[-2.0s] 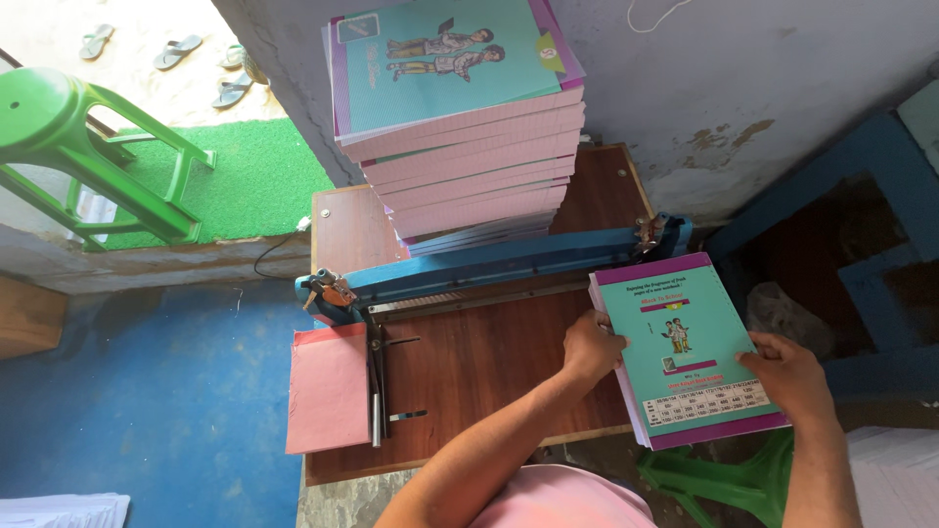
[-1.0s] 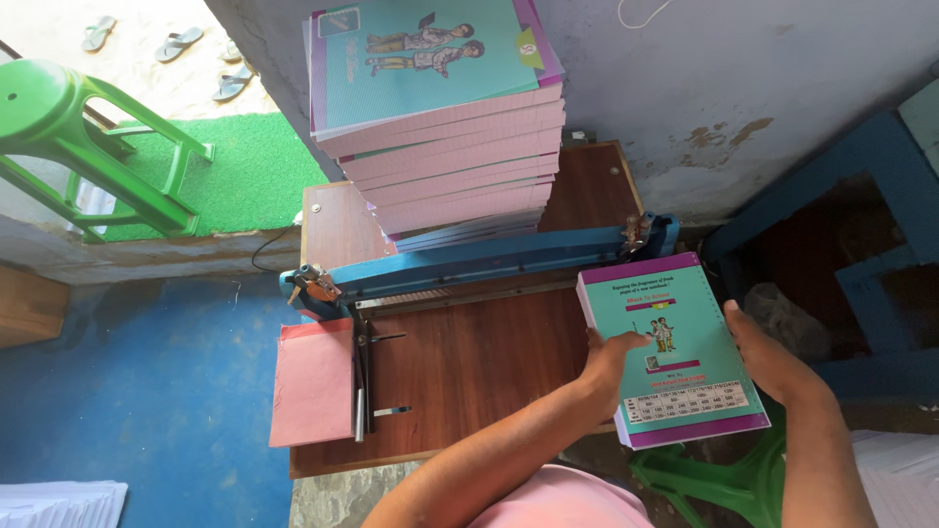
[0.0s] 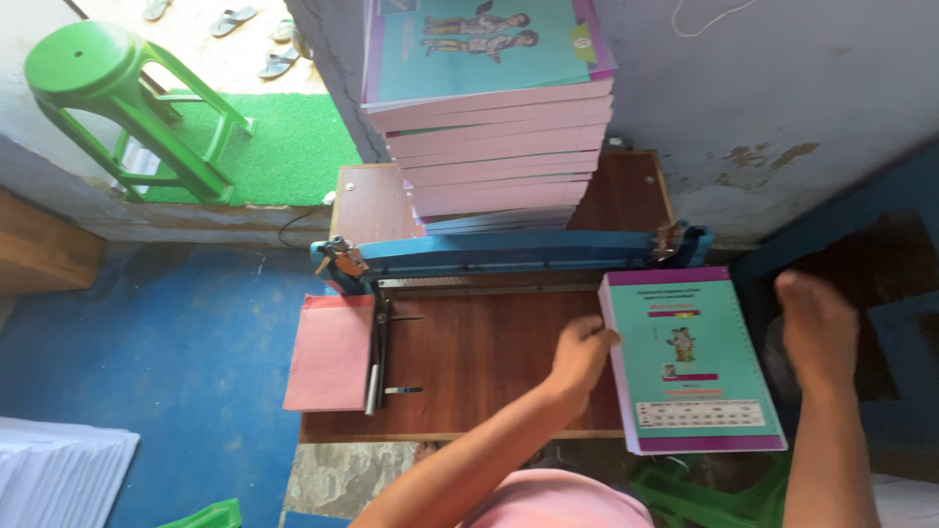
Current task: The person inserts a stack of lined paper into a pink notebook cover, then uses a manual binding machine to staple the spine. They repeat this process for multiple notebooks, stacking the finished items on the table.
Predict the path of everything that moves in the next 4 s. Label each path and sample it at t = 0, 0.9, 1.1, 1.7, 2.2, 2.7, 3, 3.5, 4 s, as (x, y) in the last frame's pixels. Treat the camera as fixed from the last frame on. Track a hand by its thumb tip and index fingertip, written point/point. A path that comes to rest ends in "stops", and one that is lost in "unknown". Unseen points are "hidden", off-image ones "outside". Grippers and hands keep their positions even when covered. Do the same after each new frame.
paper bundle with teal illustrated front cover: (487, 37) (497, 39) (499, 35) (496, 36) (499, 36) (495, 36) (497, 40) (501, 70) (515, 106)
left hand: (621, 335)/(617, 324) (428, 127)/(380, 61) (415, 109)/(393, 71) (406, 103)/(388, 74) (407, 105)/(390, 78) (414, 102)/(385, 77) (459, 111)/(440, 67) (471, 114)/(476, 97) (449, 138)/(451, 120)
right hand: (786, 282)/(789, 282) (607, 82)/(607, 39) (601, 96)/(602, 60) (594, 93)/(596, 72) (595, 87)/(594, 75) (592, 67)/(602, 66) (584, 51)/(591, 59) (585, 139)/(588, 116) (612, 129)/(613, 111)

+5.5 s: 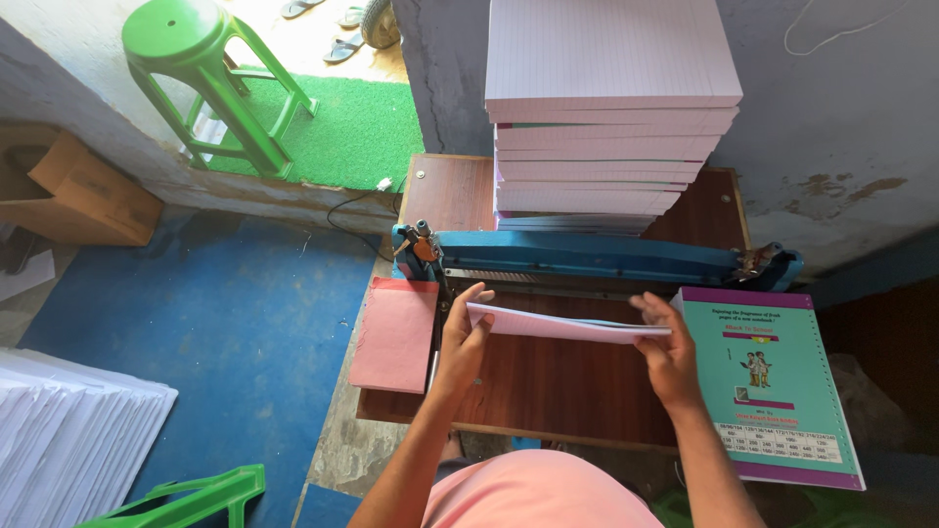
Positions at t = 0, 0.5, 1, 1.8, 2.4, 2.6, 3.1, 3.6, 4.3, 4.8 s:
paper bundle with teal illustrated front cover: (566, 326) (567, 315) (565, 316) (565, 316) (564, 319) (560, 327) (548, 351) (549, 338) stops
left hand: (489, 319)/(485, 290) (489, 310)/(495, 302) (485, 304)/(491, 300) (482, 309)/(490, 299) (464, 314)/(476, 304) (470, 323)/(478, 317) (486, 353)/(479, 351) (492, 338)/(483, 340) (490, 336)/(483, 341) (483, 332)/(479, 337)
right hand: (637, 334)/(642, 299) (639, 323)/(638, 313) (647, 319)/(643, 310) (666, 322)/(658, 310) (671, 344)/(666, 340) (661, 362)/(656, 358) (631, 391)/(627, 389) (625, 378)/(626, 370) (624, 385)/(626, 375) (618, 392)/(620, 382)

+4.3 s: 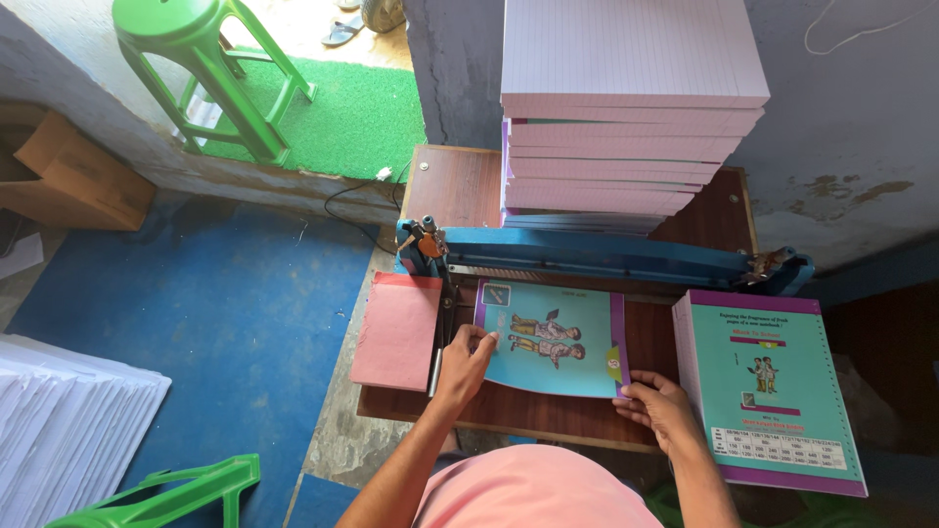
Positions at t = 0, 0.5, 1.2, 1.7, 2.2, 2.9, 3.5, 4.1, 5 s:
paper bundle with teal illustrated front cover: (552, 337) (548, 340) (545, 343) (542, 340) (534, 326) stops
left hand: (493, 334)/(485, 338) (486, 330)/(481, 334) (483, 325)/(477, 332) (483, 321)/(477, 324) (489, 323)/(472, 315) (519, 359)/(503, 353) (515, 361)/(511, 374) (517, 345)/(509, 350) (511, 346)/(504, 356)
right hand: (625, 384)/(627, 374) (619, 391)/(620, 381) (615, 396)/(616, 386) (612, 391)/(616, 375) (606, 366)/(609, 349) (603, 367)/(606, 348) (601, 365)/(602, 347) (594, 344)/(590, 337) (603, 332)/(600, 325)

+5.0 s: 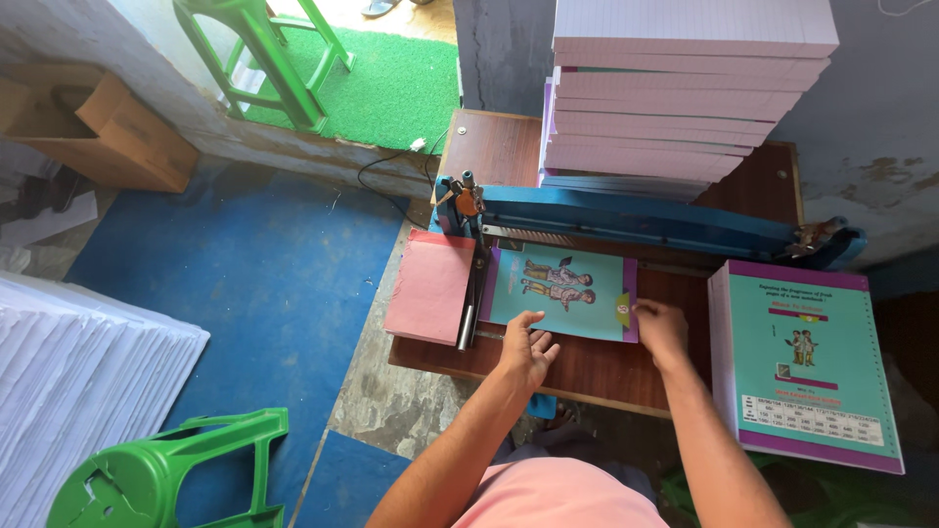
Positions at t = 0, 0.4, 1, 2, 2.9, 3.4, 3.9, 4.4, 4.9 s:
paper bundle with teal illustrated front cover: (560, 292) (561, 290) (563, 290) (563, 289) (563, 292) (568, 299) (590, 286) (622, 259) (735, 332)
left hand: (539, 312)/(531, 324) (535, 313)/(530, 325) (533, 312)/(535, 322) (534, 310)/(536, 322) (538, 334)/(544, 338) (552, 358)/(570, 325) (570, 306)/(589, 285) (579, 247)/(585, 244) (667, 299)/(665, 299)
right hand: (633, 304)/(630, 297) (632, 294)/(631, 295) (628, 287)/(630, 292) (631, 288)/(630, 293) (625, 310)/(624, 311) (634, 332)/(634, 330) (674, 306)/(655, 307) (672, 301)/(666, 291) (780, 370)/(785, 359)

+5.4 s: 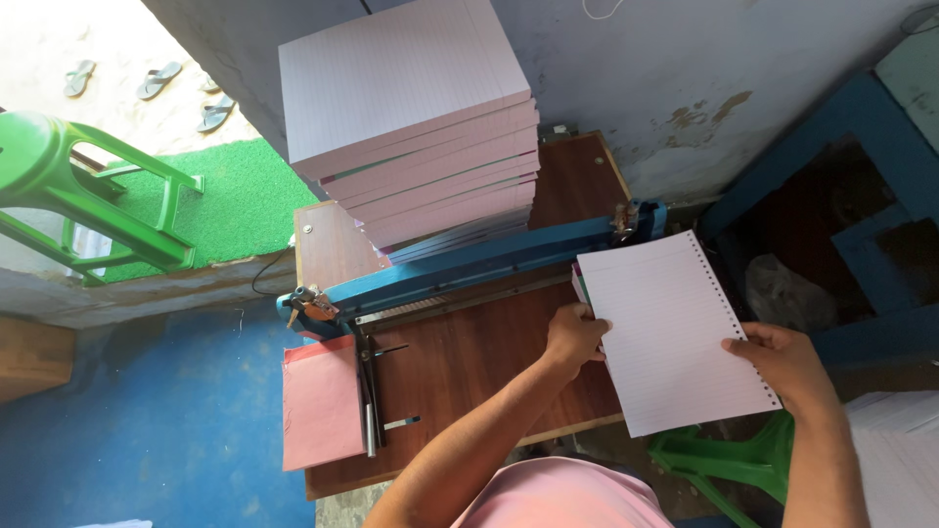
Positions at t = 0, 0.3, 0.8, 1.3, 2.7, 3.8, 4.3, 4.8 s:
paper bundle with teal illustrated front cover: (675, 333) (675, 336) (672, 332) (669, 331) (643, 346) stops
left hand: (608, 324)/(605, 325) (607, 328)/(602, 327) (617, 330)/(610, 320) (634, 320)/(637, 323) (479, 331)/(485, 327) (480, 325)/(485, 319) (476, 316)/(483, 312) (441, 212)/(460, 210)
right hand: (724, 345)/(728, 338) (721, 347)/(735, 328) (723, 332)/(741, 323) (715, 310)/(721, 319) (487, 107)/(489, 87) (495, 101)/(495, 88) (492, 93)/(499, 94) (486, 98)/(495, 104)

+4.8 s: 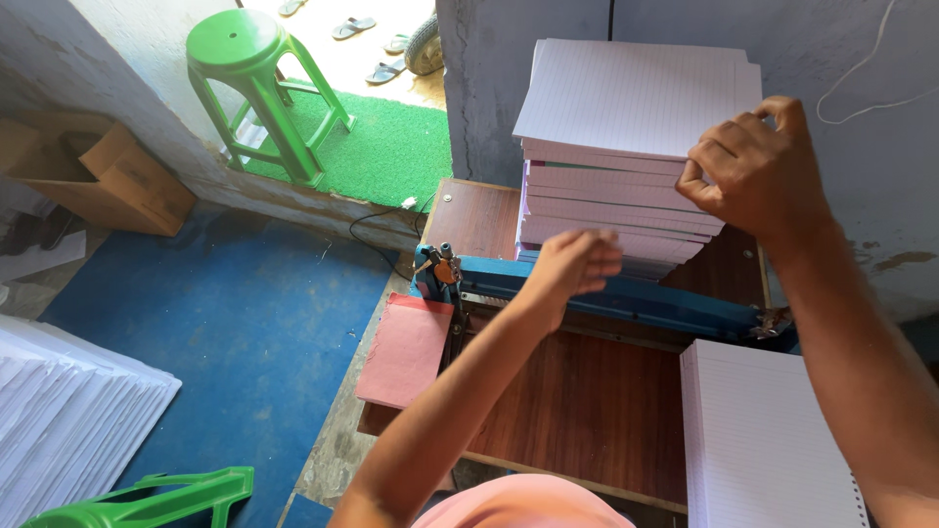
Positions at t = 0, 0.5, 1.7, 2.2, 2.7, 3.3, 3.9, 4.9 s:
bundle of white lined sheets: (640, 103) (641, 122) (612, 221) (540, 356) (540, 378) (538, 358) stops
left hand: (605, 233)/(615, 239) (609, 152)/(621, 169) (512, 260)/(521, 265) (475, 381)/(480, 378) (482, 396)/(492, 398) (484, 367)/(493, 368) (480, 366)/(485, 364) (481, 388)/(491, 389)
right hand: (705, 149)/(710, 158) (696, 182)/(713, 178) (684, 300)/(674, 295) (611, 413)/(599, 413) (601, 424)/(589, 425) (596, 388)/(587, 392) (600, 399)/(591, 407) (605, 396)/(596, 404)

